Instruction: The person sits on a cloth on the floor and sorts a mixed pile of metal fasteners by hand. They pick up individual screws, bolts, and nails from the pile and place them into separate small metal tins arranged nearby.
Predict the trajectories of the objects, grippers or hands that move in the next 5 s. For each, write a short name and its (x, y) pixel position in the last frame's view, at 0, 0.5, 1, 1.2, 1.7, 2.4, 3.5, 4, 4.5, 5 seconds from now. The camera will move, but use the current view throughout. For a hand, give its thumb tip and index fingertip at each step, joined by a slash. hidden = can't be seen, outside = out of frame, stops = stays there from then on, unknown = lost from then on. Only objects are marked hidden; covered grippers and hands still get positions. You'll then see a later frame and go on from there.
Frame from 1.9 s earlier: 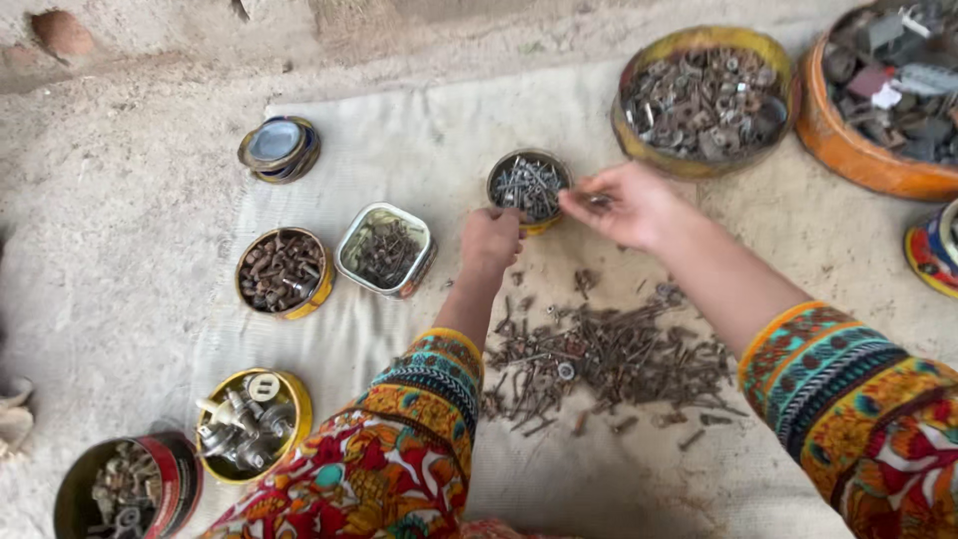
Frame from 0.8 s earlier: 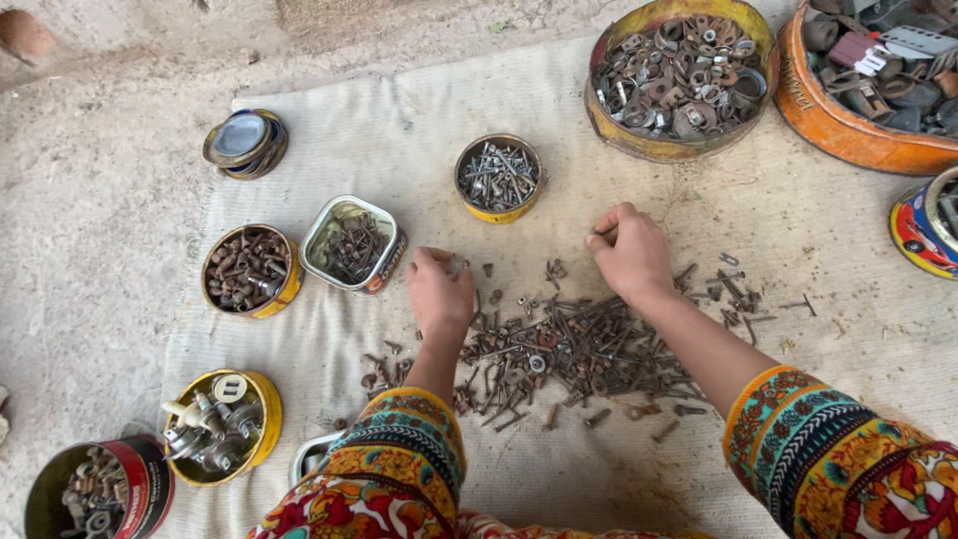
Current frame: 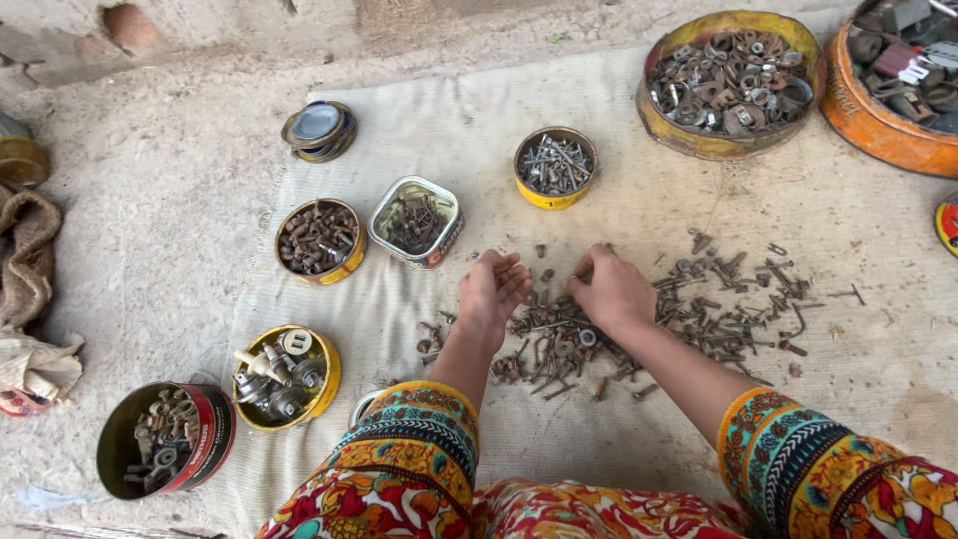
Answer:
handful of rusty nuts and washers: hidden (640, 284) (605, 296) (625, 301) (680, 312) (766, 331) (724, 323) (654, 356) (696, 311) (733, 271)
handful of small rusty fasteners: hidden hidden hidden hidden hidden hidden hidden (562, 387) (569, 332) (631, 262)
left hand: (498, 258)/(513, 260) (565, 294)/(555, 280) (546, 284)/(540, 277) (538, 283)/(534, 277) (510, 277)/(502, 276) (642, 291)/(648, 296) (670, 380)/(652, 373) (549, 371)/(558, 386) (551, 303)/(563, 323) (624, 239)/(629, 251)
right hand: (567, 287)/(585, 276) (647, 270)/(625, 261) (603, 284)/(588, 279) (571, 292)/(568, 287) (554, 300)/(555, 294) (772, 320)/(747, 296) (724, 342)/(714, 324) (650, 380)/(647, 350) (661, 297)/(662, 296) (721, 233)/(722, 244)

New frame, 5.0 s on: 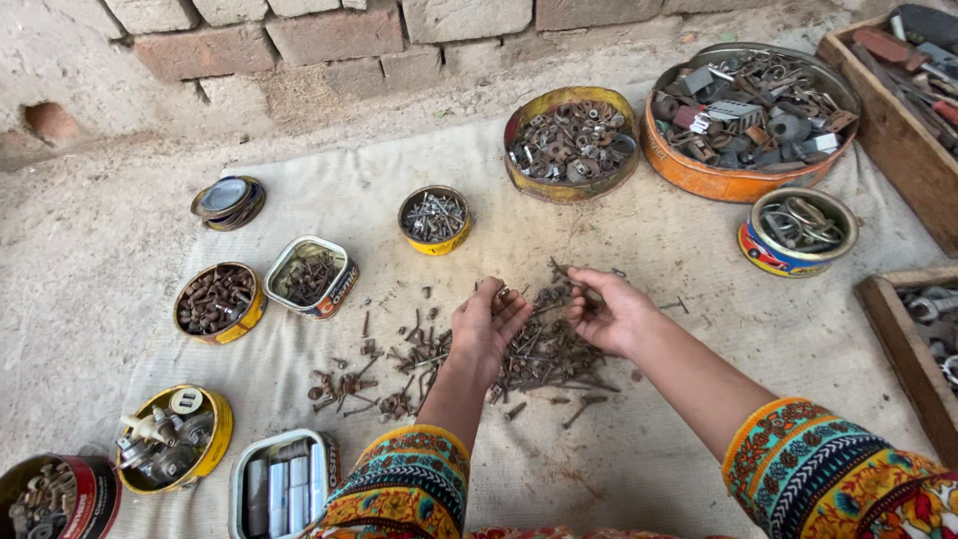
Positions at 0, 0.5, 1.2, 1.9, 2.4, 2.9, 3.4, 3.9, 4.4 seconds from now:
thin rusty nail: (675, 304) (675, 304) (675, 304) (675, 304) (653, 302) hidden hidden hidden hidden
handful of rusty nuts and washers: (590, 302) (574, 255) hidden hidden hidden hidden hidden hidden hidden
handful of small rusty fasteners: (503, 299) (497, 271) hidden hidden hidden hidden hidden hidden hidden
left hand: (494, 280)/(502, 291) (488, 254)/(506, 247) (476, 158)/(522, 183) (560, 324)/(560, 325) (647, 306)/(644, 294) (650, 299)/(639, 298) (507, 285)/(515, 281) (504, 304)/(503, 295) (440, 301)/(441, 306)
right hand: (574, 272)/(579, 281) (572, 242)/(560, 240) (618, 142)/(595, 169) (676, 329)/(673, 318) (662, 310)/(673, 309) (678, 284)/(664, 283) (614, 271)/(604, 265) (533, 279)/(525, 274) (503, 295)/(502, 288)

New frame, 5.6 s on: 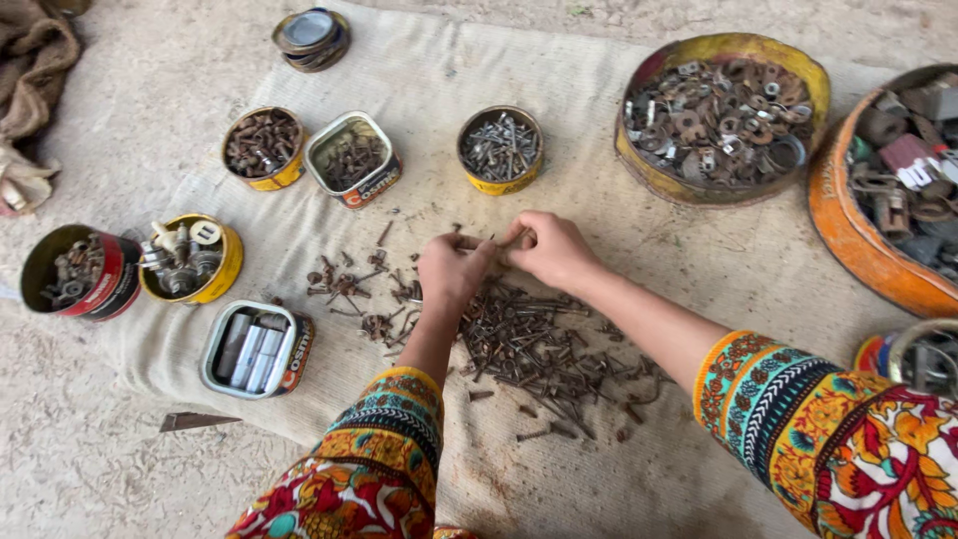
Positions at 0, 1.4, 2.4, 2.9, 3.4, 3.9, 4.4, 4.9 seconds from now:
handful of small rusty screws: (467, 249) (444, 353) (411, 303) (398, 203) hidden hidden hidden hidden
few thin rusty nails: hidden hidden hidden hidden (473, 285) (489, 284) (507, 282) (442, 319)
left hand: (489, 246)/(478, 251) (442, 342)/(450, 317) (412, 290)/(434, 286) (390, 181)/(395, 181) (383, 161)/(416, 184) (409, 285)/(410, 285) (417, 290)/(414, 288) (442, 301)/(461, 301)
right hand: (506, 258)/(510, 243) (546, 265)/(557, 283) (395, 333)/(381, 306) (442, 301)/(454, 301) (476, 273)/(481, 279) (456, 261)/(472, 261) (515, 266)/(510, 271) (463, 316)/(451, 311)

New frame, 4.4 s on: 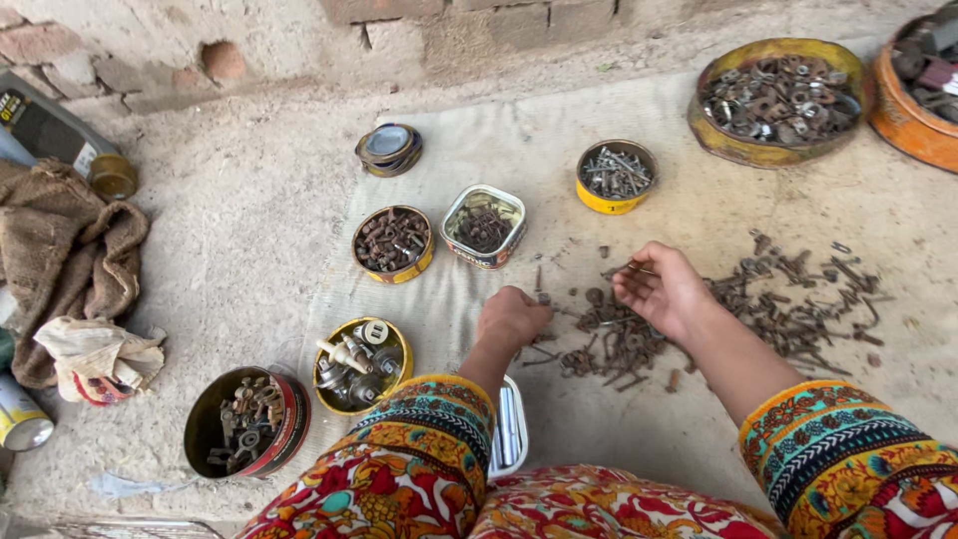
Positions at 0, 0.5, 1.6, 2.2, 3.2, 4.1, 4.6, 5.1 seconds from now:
few thin rusty nails: (635, 271) (611, 315) hidden hidden hidden hidden hidden hidden
small bunch of rusty nails and screws: hidden hidden hidden hidden hidden (582, 341) (577, 328) (536, 292)
left hand: (547, 313)/(535, 316) (573, 315)/(586, 310) (456, 204)/(481, 218) (495, 245)/(511, 247) (510, 325)/(504, 323) (569, 343)/(570, 342) (563, 326)/(565, 323) (531, 295)/(527, 286)
right hand: (638, 253)/(633, 261) (633, 302)/(616, 304) (564, 325)/(558, 320) (544, 358)/(550, 331) (567, 353)/(563, 342) (596, 343)/(585, 345) (593, 328)/(584, 335) (541, 280)/(537, 288)

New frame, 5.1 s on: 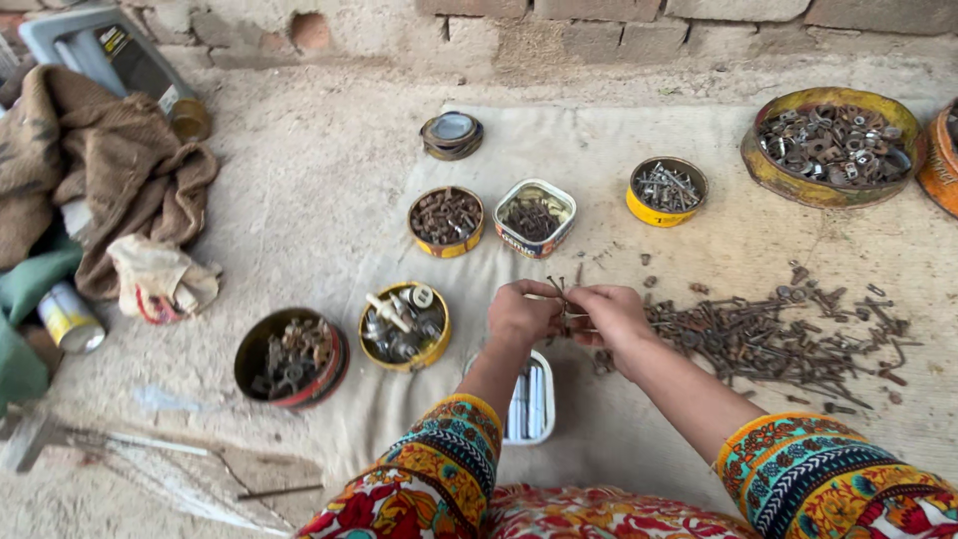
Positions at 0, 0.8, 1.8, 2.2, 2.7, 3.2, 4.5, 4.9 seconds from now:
small bunch of rusty nails and screws: (564, 304) (571, 242) hidden hidden hidden hidden hidden hidden
handful of rusty bolts: hidden hidden hidden (897, 389) outside hidden (953, 311) (932, 306)
left hand: (559, 306)/(555, 297) (515, 273)/(519, 272) (706, 375)/(704, 365) (772, 382)/(774, 369) (780, 376)/(777, 368) (774, 311)/(776, 302) (796, 277)/(790, 276) (811, 271)/(805, 300)
right hand: (571, 292)/(566, 300) (577, 225)/(566, 234) (824, 393)/(830, 387) (892, 369)/(890, 368) outside/(956, 344) (907, 324)/(908, 349) (952, 299)/(937, 295) (920, 276)/(925, 315)

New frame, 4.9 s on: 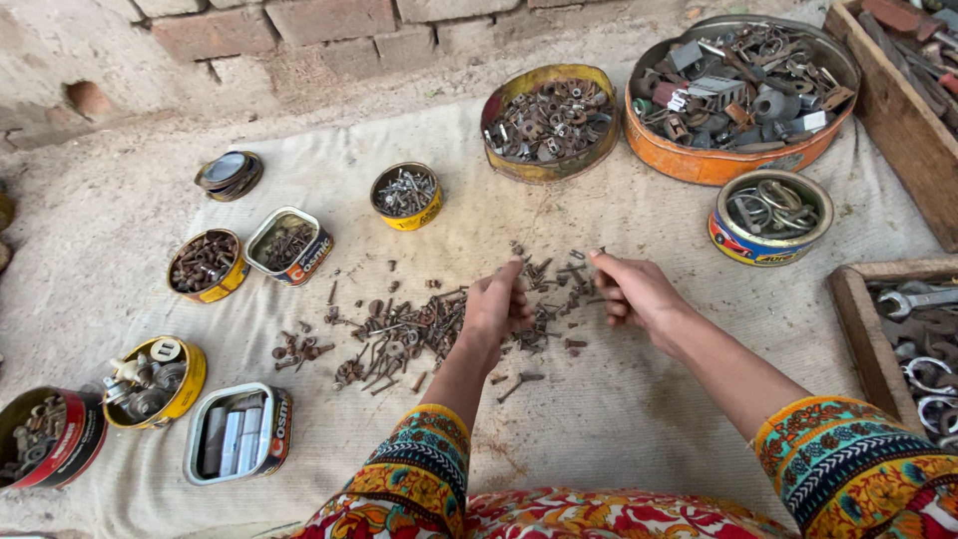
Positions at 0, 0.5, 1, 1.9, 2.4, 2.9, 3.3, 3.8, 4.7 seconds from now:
handful of rusty bolts: (605, 280) (589, 298) (594, 291) (610, 247) (599, 290) (587, 287) (598, 286) (555, 280) (541, 282)
handful of short rusty screws: hidden hidden hidden (499, 300) (497, 295) (496, 290) (483, 287) (482, 281) (480, 298)
left hand: (518, 263)/(522, 290) (547, 310)/(547, 303) (546, 308)/(544, 309) (500, 275)/(510, 280) (524, 294)/(526, 289) (513, 285)/(509, 285) (480, 262)/(488, 268) (482, 256)/(485, 254) (472, 278)/(487, 277)
right hand: (592, 255)/(602, 289) (569, 306)/(566, 295) (574, 297)/(575, 292) (612, 258)/(596, 237) (600, 234)/(589, 282) (560, 295)/(558, 289) (575, 290)/(573, 291) (536, 291)/(539, 289) (539, 290)/(538, 286)

